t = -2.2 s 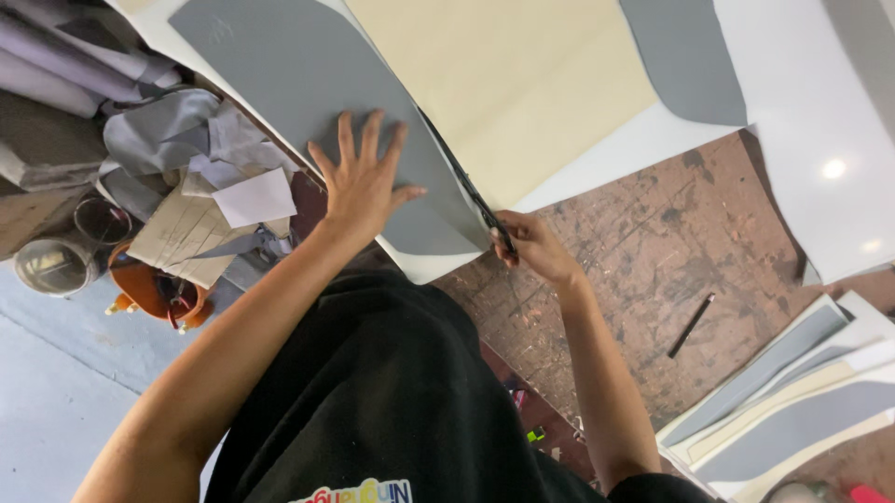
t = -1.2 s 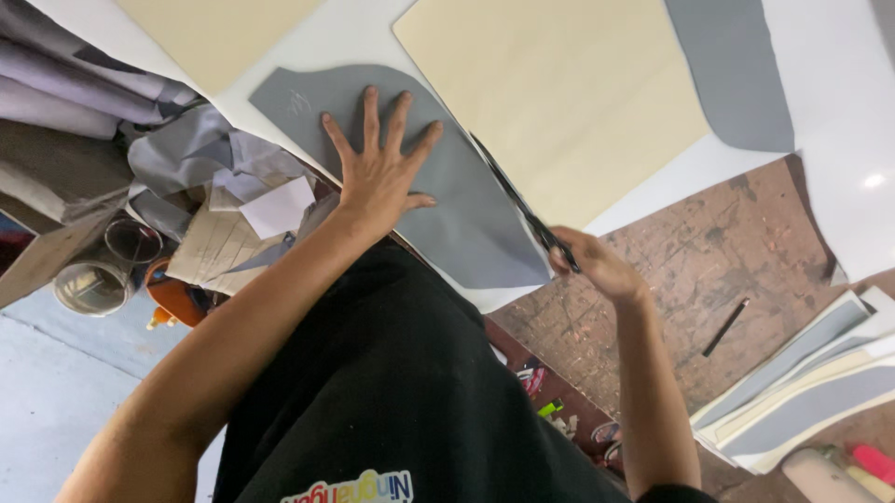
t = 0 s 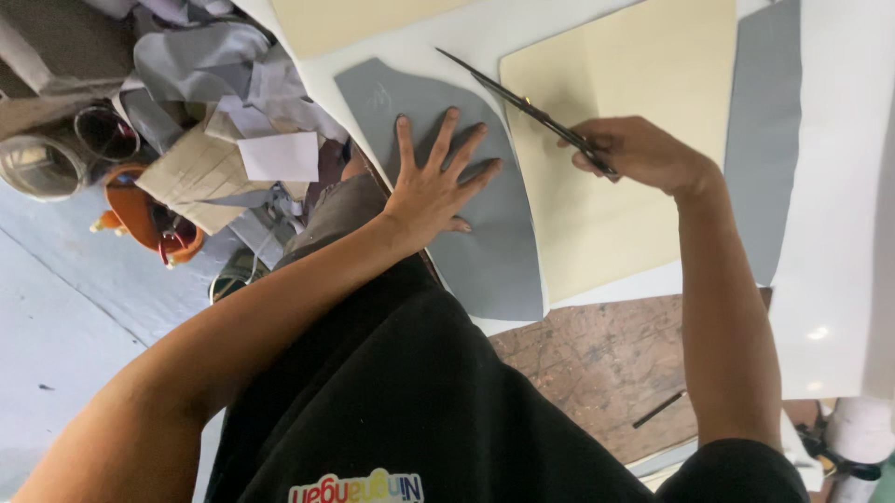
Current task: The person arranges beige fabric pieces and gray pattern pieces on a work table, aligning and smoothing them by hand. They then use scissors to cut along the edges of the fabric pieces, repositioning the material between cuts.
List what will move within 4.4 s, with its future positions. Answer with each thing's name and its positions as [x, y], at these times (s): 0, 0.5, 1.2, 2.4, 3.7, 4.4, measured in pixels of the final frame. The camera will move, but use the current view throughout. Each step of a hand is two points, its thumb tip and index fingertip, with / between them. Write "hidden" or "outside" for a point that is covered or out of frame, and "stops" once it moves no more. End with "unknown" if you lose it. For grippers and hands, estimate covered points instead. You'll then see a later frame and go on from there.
black scissors: [545, 120] [516, 47] [439, 16] [621, 238] [550, 324] [554, 397]
gray curved piece on white backing: [454, 193] [454, 193] [454, 193] [446, 186] outside [693, 420]
left hand: [466, 235]/[499, 164] [468, 238]/[505, 168] [470, 239]/[507, 167] [442, 116]/[472, 101] outside [691, 407]/[747, 392]
right hand: [579, 161]/[562, 153] [558, 80]/[551, 67] [489, 29]/[484, 3] [587, 268]/[583, 256] [527, 329]/[517, 320] [532, 394]/[541, 387]

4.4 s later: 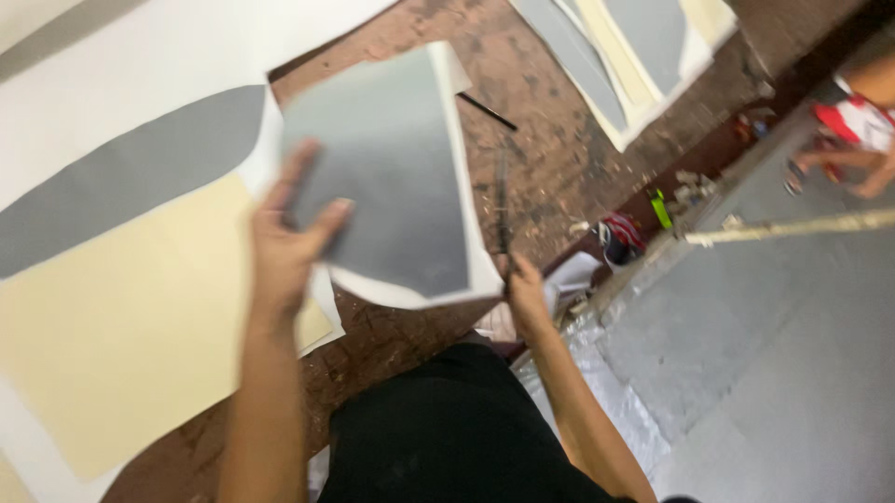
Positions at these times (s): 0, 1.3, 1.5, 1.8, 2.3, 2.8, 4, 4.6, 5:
black scissors: [502, 231] [177, 413] [115, 488] outside outside outside outside outside outside
gray curved piece on white backing: [385, 182] [421, 171] stops
left hand: [348, 212]/[314, 153] outside outside outside outside outside outside outside outside
right hand: [500, 259]/[492, 247] [210, 422]/[213, 425] [153, 495]/[163, 494] outside outside outside outside outside outside

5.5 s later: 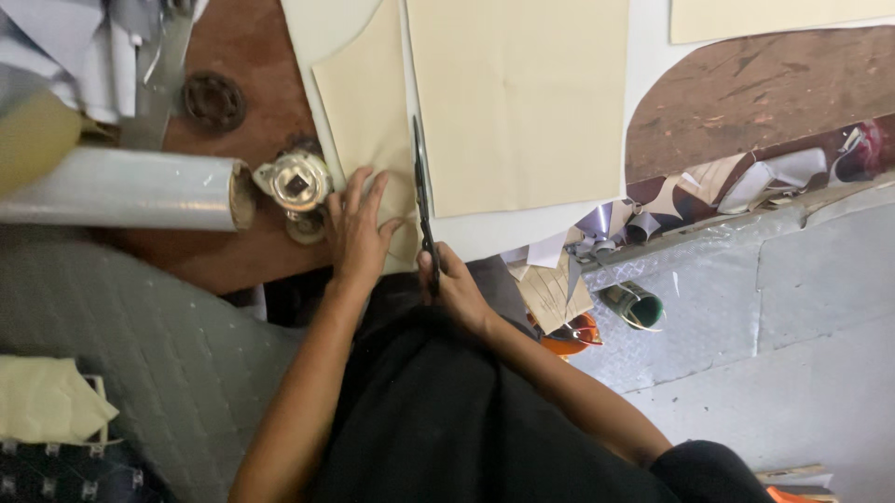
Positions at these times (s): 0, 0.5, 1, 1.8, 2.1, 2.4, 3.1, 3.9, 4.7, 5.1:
black scissors: [424, 207] [423, 161] [419, 117] [431, 53] outside outside outside outside [547, 58] [580, 51]
beige curved piece on white backing: [368, 140] [368, 140] [368, 140] [368, 140] [368, 140] [368, 140] [368, 140] [368, 140] [361, 142] [472, 39]
left hand: [397, 226]/[384, 174] [394, 223]/[387, 173] [396, 219]/[389, 173] [405, 108]/[392, 62] [412, 119]/[391, 79] [418, 123]/[393, 80] [424, 115]/[394, 77] [419, 111]/[387, 73] [354, 117]/[321, 103] [415, 91]/[399, 38]
right hand: [424, 254]/[424, 269] [423, 207]/[425, 224] [421, 156]/[422, 177] [445, 95]/[437, 113] outside outside outside outside [564, 128]/[578, 88] [498, 174]/[499, 103]

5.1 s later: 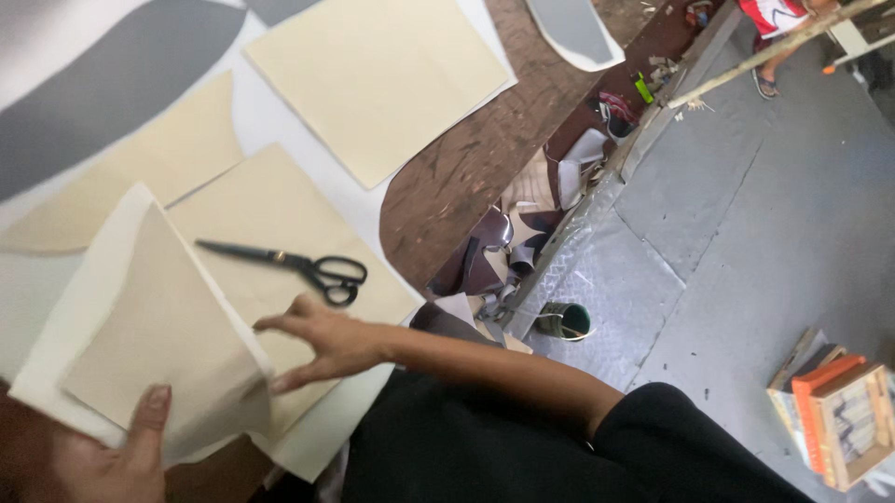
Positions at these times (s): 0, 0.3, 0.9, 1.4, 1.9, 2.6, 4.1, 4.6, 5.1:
black scissors: [291, 261] [291, 261] [291, 261] [291, 261] [291, 261] [291, 261] [318, 198] [372, 187] [446, 266]
gray curved piece on white backing: [571, 25] [571, 25] [571, 25] outside outside hidden hidden hidden hidden
beige curved piece on white backing: [161, 342] [253, 201] outside outside outside hidden hidden hidden hidden
left hand: [153, 391]/[116, 363] [231, 233]/[154, 211] [436, 144]/[411, 123] [420, 135]/[400, 128] [480, 57]/[460, 41] [490, 116]/[469, 113] [322, 223]/[303, 216] [369, 214]/[360, 206] [291, 226]/[265, 206]
right hand: [281, 389]/[259, 328] [346, 258]/[323, 228] [544, 9]/outside [542, 13]/outside outside outside [331, 84]/[312, 71] [426, 202]/[403, 221] [484, 284]/[474, 285]

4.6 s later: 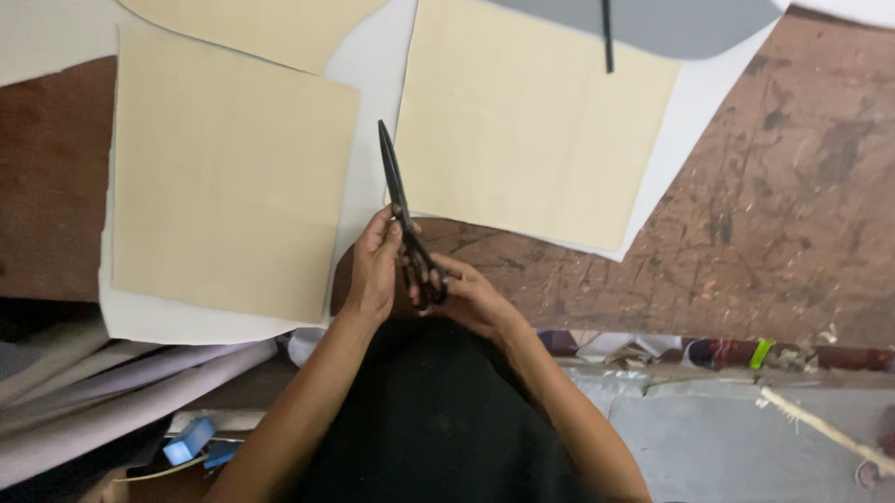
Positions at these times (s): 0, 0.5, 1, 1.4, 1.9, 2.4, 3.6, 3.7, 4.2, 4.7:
black scissors: [403, 221] [398, 331] [372, 280] [363, 240] [361, 186] [421, 146] [395, 93] [385, 91] [292, 64] [209, 47]
left hand: [399, 222]/[406, 205] [334, 160]/[335, 124] [335, 161]/[337, 125] [333, 159]/[335, 120] [334, 162]/[334, 123] [335, 172]/[335, 133] [337, 180]/[341, 141] stops
right hand: [439, 275]/[411, 261] [413, 374]/[412, 360] [384, 320]/[384, 310] [377, 276]/[376, 273] [380, 231]/[378, 229] [476, 190]/[463, 182] [472, 130]/[460, 132] [462, 129]/[450, 131] [399, 109]/[380, 113] [328, 95]/[321, 97]

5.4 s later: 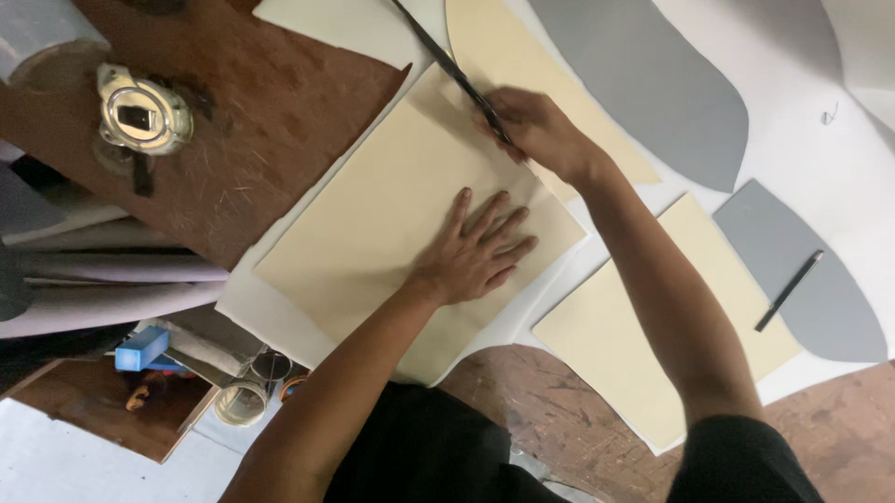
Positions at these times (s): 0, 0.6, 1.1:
black scissors: [459, 77] [400, 12] [482, 220]
left hand: [510, 274]/[531, 238] [512, 267]/[531, 231] [421, 213]/[438, 184]
right hand: [490, 123]/[482, 129] [411, 49]/[401, 53] [499, 281]/[481, 269]

